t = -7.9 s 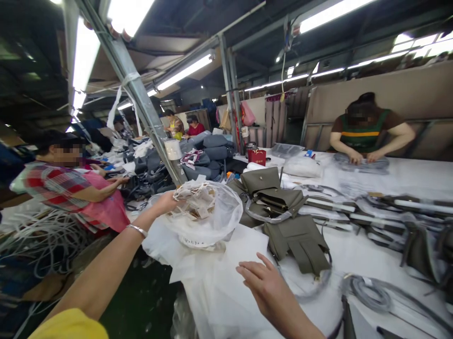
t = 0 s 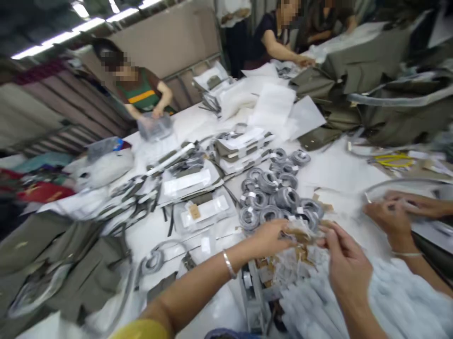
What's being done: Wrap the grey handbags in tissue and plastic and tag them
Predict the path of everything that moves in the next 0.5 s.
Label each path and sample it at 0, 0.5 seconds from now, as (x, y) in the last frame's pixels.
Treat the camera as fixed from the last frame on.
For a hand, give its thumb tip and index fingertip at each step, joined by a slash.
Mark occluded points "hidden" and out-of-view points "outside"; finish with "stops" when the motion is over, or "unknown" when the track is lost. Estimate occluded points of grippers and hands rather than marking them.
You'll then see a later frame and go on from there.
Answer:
bunch of brown hang tags: (299, 236) (258, 270)
left hand: (298, 244)/(298, 229) (180, 219)/(178, 213)
right hand: (328, 231)/(329, 222) (257, 281)/(259, 259)

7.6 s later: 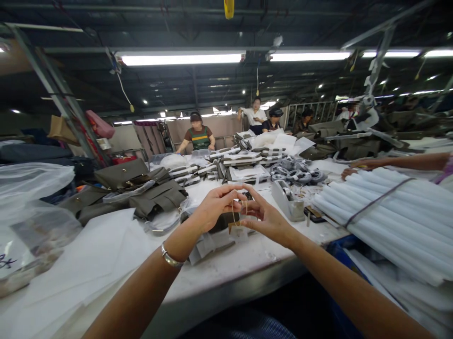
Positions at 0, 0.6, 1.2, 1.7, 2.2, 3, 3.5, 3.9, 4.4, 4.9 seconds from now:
grey handbag wrapped in tissue: (212, 235) (212, 235) (212, 235) (212, 235) (212, 235) (218, 227) (216, 228) (216, 228) (216, 228) (218, 224)
brown hang tag with string: (237, 226) (237, 229) (249, 218) (250, 227) (250, 234) (216, 229) (198, 218) (191, 206) (194, 207) hidden
left hand: (240, 192)/(245, 188) (239, 188)/(242, 186) (244, 194)/(244, 187) (256, 199)/(255, 195) (195, 193)/(192, 200) (200, 216)/(202, 214) (181, 197)/(185, 193) (189, 204)/(190, 191) (192, 201)/(193, 188) (191, 181)/(200, 164)
right hand: (242, 223)/(245, 186) (235, 235)/(240, 221) (263, 230)/(255, 225) (244, 230)/(244, 218) (235, 213)/(232, 219) (199, 210)/(205, 225) (202, 216)/(199, 211) (197, 207)/(199, 207) (198, 206)/(193, 206) (211, 211)/(206, 207)

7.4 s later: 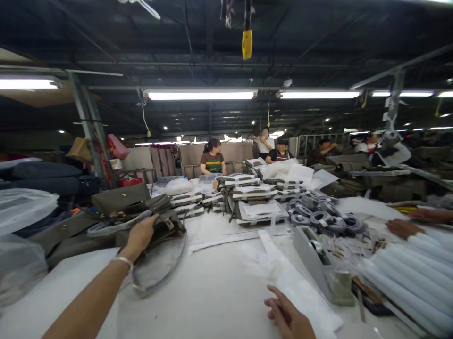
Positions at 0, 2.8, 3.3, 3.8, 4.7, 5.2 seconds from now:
grey handbag with gold clasp: (161, 231) hidden hidden (218, 294) (210, 316) (214, 314)

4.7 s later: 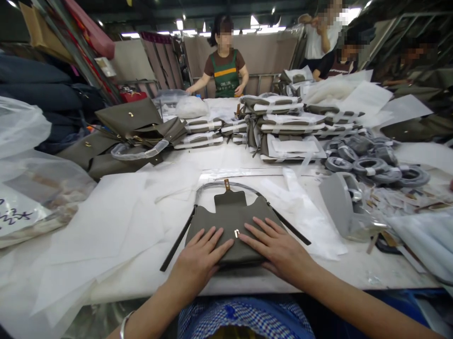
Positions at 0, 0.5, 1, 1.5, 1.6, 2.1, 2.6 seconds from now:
grey handbag with gold clasp: (234, 232) (236, 230) (230, 239) (216, 231) (216, 232) (249, 242) (232, 233)
white tissue sheet: (117, 212) (117, 212) (117, 212) (102, 217) (107, 218) (156, 226) (252, 189)
left hand: (219, 257)/(232, 238) (239, 281)/(245, 249) (238, 274)/(242, 250) (240, 270)/(241, 247) (238, 266)/(241, 246) (239, 268)/(242, 246) (237, 264)/(242, 244)
right hand: (257, 255)/(239, 234) (254, 269)/(242, 243) (158, 216)/(150, 211) (124, 207)/(114, 214) (115, 196)/(103, 200) (198, 217)/(178, 215) (281, 174)/(266, 158)

